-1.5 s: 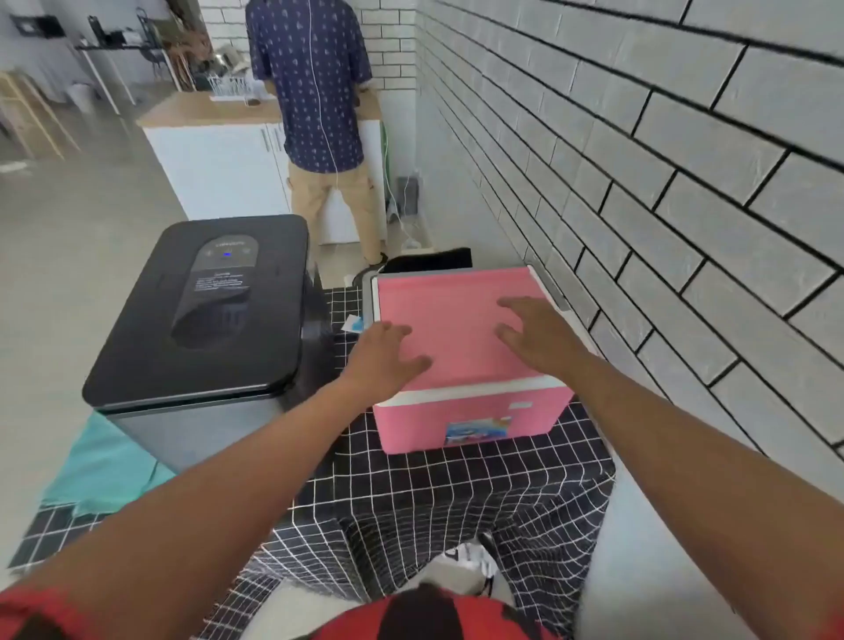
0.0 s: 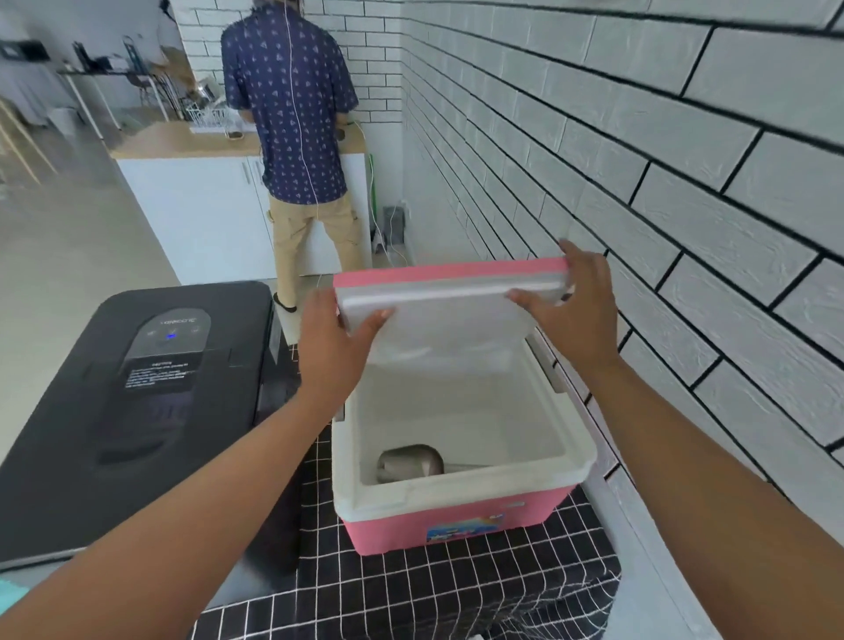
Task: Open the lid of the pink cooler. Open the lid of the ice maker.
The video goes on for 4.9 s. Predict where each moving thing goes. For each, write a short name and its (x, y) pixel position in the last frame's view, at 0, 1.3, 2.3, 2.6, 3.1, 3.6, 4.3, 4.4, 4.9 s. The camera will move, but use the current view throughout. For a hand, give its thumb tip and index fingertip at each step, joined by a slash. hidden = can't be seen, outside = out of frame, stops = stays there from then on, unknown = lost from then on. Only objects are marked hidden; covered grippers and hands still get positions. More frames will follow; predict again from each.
pink and white cooler lid: (452, 284) (421, 304) (432, 309) stops
black ice maker lid with window: (132, 442) (132, 442) (132, 442) (132, 442) (157, 446) (111, 382) (162, 291) stops
left hand: (388, 305)/(357, 294) (384, 309)/(346, 301) (309, 326)/(302, 297) (129, 411)/(142, 382) (53, 571)/(46, 463) outside (86, 350)/outside (89, 346)/(4, 296) (91, 344)/(22, 300)
right hand: (509, 292)/(557, 240) (464, 314)/(493, 293) (362, 367)/(380, 327) (207, 451)/(226, 382) (166, 549)/(176, 445) (131, 384)/(176, 312) (181, 316)/(234, 279) (182, 314)/(236, 278) (205, 327)/(243, 282)

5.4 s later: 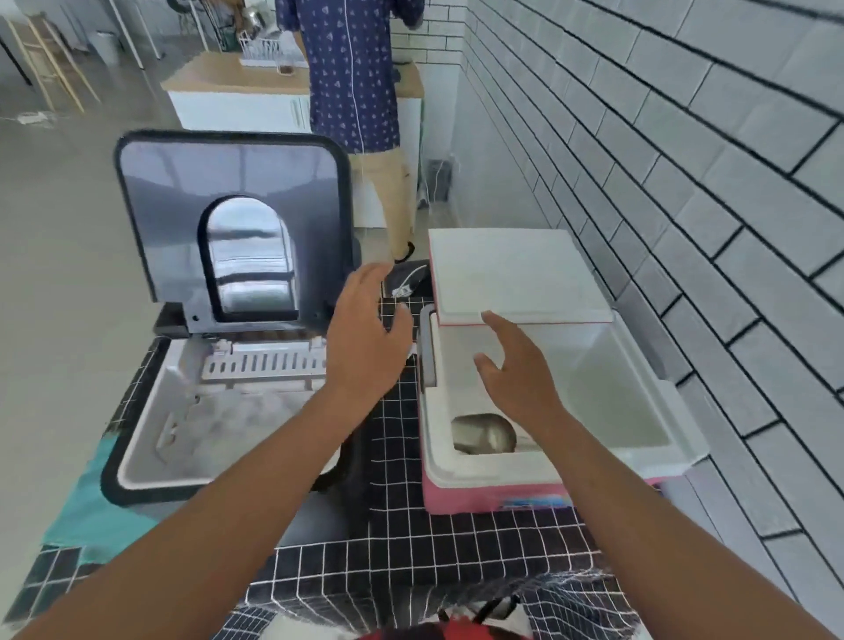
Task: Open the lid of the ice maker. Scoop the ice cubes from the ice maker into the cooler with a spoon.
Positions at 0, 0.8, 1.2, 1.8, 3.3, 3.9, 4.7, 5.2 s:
metal ice scoop: (485, 434) (492, 437) (488, 434) (512, 391) (268, 411) (279, 432) (252, 433) (248, 430)
left hand: (400, 303)/(389, 263) (447, 384)/(443, 337) (447, 383)/(440, 341) (444, 381)/(432, 339) (167, 403)/(156, 348) (170, 402)/(159, 349) (167, 400)/(163, 352) (162, 399)/(165, 355)
right hand: (478, 353)/(483, 311) (532, 447)/(527, 430) (533, 443)/(539, 439) (555, 402)/(553, 402) (346, 360)/(339, 370) (321, 416)/(326, 413) (287, 420)/(293, 413) (284, 421)/(288, 410)

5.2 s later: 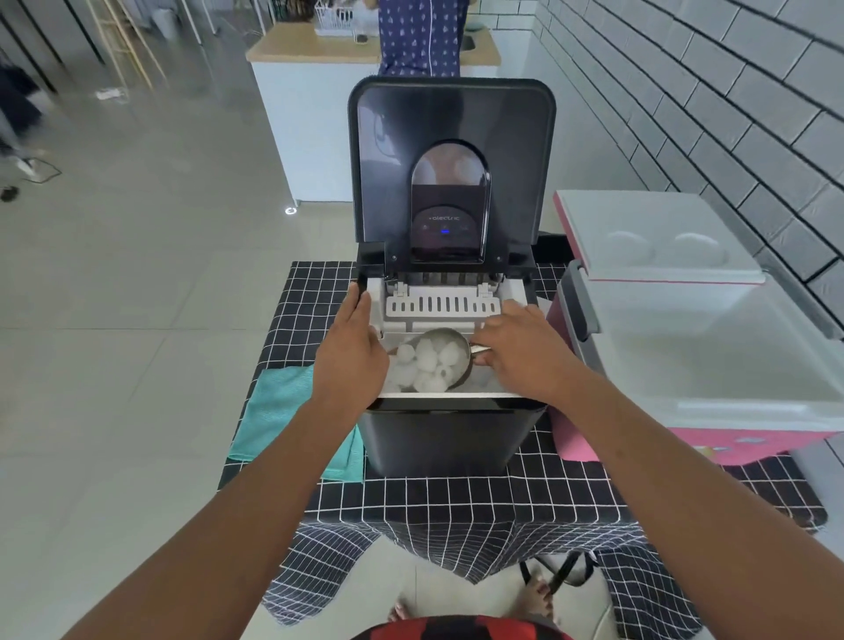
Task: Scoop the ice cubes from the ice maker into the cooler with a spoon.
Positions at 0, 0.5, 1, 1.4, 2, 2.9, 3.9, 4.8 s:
metal ice scoop: (444, 359) (461, 330) (606, 295) (698, 335) (699, 359) (532, 292) (457, 366) (437, 364)
scoopful of ice cubes: (434, 362) (448, 331) (587, 290) (685, 333) hidden hidden hidden hidden
left hand: (367, 328)/(365, 290) (362, 331)/(367, 297) (492, 286)/(491, 247) (623, 323)/(607, 278) (602, 337)/(593, 292) (387, 327)/(363, 288) (371, 330)/(359, 292) (368, 330)/(359, 292)
right hand: (473, 353)/(471, 345) (501, 333)/(499, 321) (650, 315)/(686, 324) (745, 349)/(742, 343) (747, 373)/(743, 377) (587, 288)/(595, 296) (493, 363)/(490, 357) (465, 358)/(462, 348)

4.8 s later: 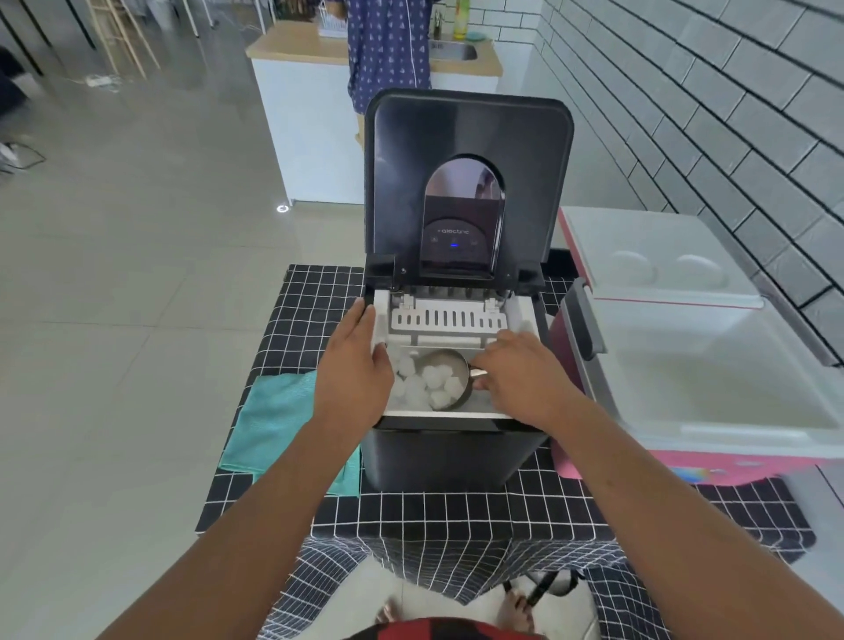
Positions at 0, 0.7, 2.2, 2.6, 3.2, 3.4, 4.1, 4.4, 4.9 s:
metal ice scoop: (443, 380) (446, 373) (627, 332) (713, 377) (705, 376) (702, 338) (490, 346) (447, 382) (486, 355)
scoopful of ice cubes: (434, 385) (434, 377) (614, 329) (703, 375) hidden hidden hidden hidden hidden
left hand: (375, 344)/(366, 304) (376, 341)/(368, 305) (525, 321)/(520, 283) (623, 344)/(611, 322) (619, 352)/(596, 310) (626, 338)/(614, 305) (377, 339)/(375, 297) stops
right hand: (473, 376)/(469, 364) (480, 373)/(483, 370) (672, 352)/(695, 366) (754, 386)/(763, 394) (749, 393)/(751, 397) (741, 359)/(743, 358) (550, 311)/(530, 323) (492, 355)/(480, 359) (537, 333)/(512, 335)

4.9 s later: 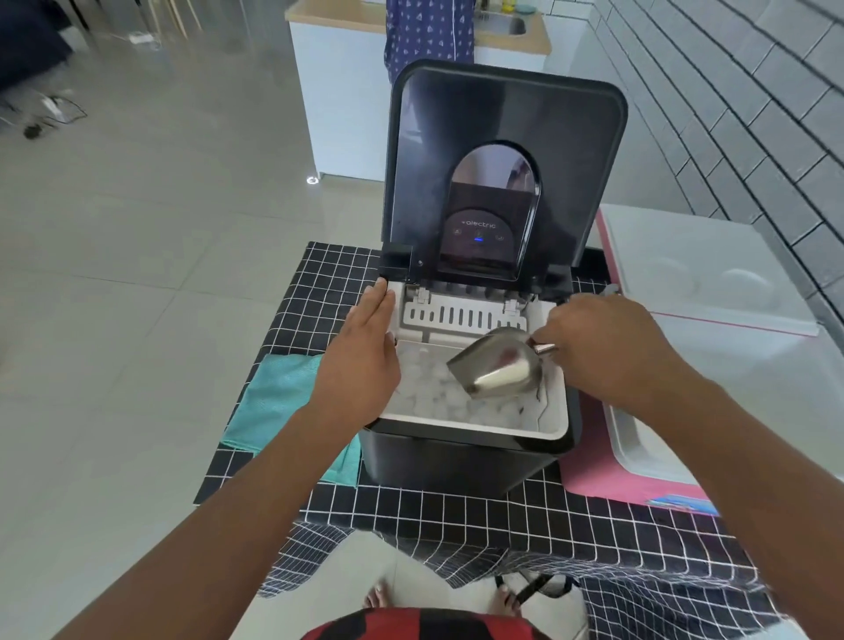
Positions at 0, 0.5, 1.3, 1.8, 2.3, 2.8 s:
metal ice scoop: (500, 363) (467, 366) (492, 376) (463, 373) (451, 393) (443, 394)
right hand: (559, 346)/(531, 345) (519, 339)/(495, 342) (525, 356)/(548, 353) (470, 361)/(506, 340) (481, 385)/(491, 386) (475, 402)/(475, 397)

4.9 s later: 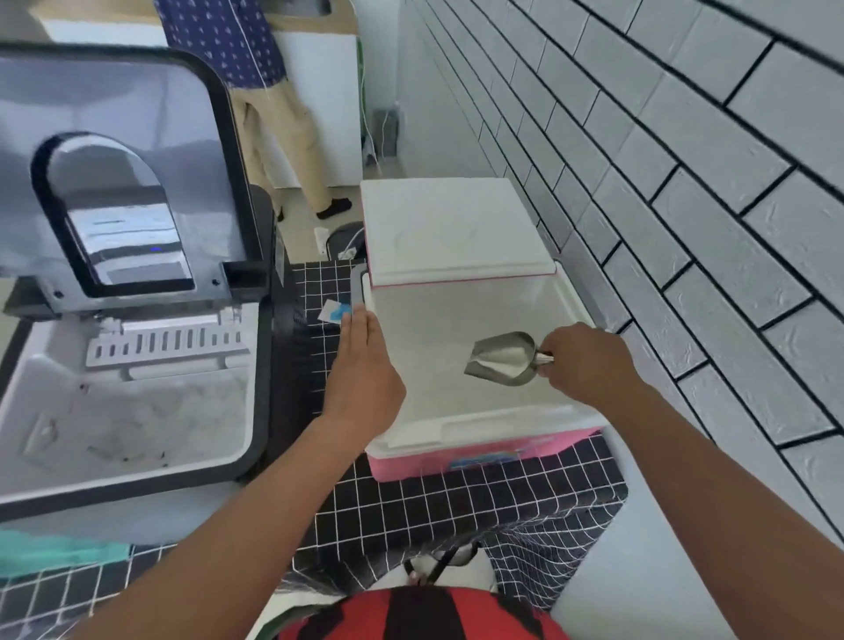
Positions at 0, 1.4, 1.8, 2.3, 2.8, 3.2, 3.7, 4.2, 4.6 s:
metal ice scoop: (506, 359) (202, 406) (192, 414) (171, 415) (205, 377) (246, 363) (440, 350) (513, 369) (526, 377)
scoopful of ice cubes: hidden hidden (173, 419) (155, 420) (190, 376) (233, 360) (429, 346) (505, 366) hidden
left hand: (377, 361)/(360, 309) (66, 376)/(50, 324) (72, 376)/(53, 322) (65, 372)/(53, 323) (50, 375)/(58, 329) (82, 375)/(85, 327) (317, 321)/(312, 273) (399, 363)/(383, 309) (401, 363)/(386, 310)
right hand: (543, 362)/(549, 363) (230, 370)/(224, 382) (217, 408)/(224, 390) (196, 415)/(205, 397) (247, 398)/(260, 387) (288, 385)/(293, 367) (477, 380)/(490, 371) (545, 385)/(555, 383) (563, 388)/(566, 383)

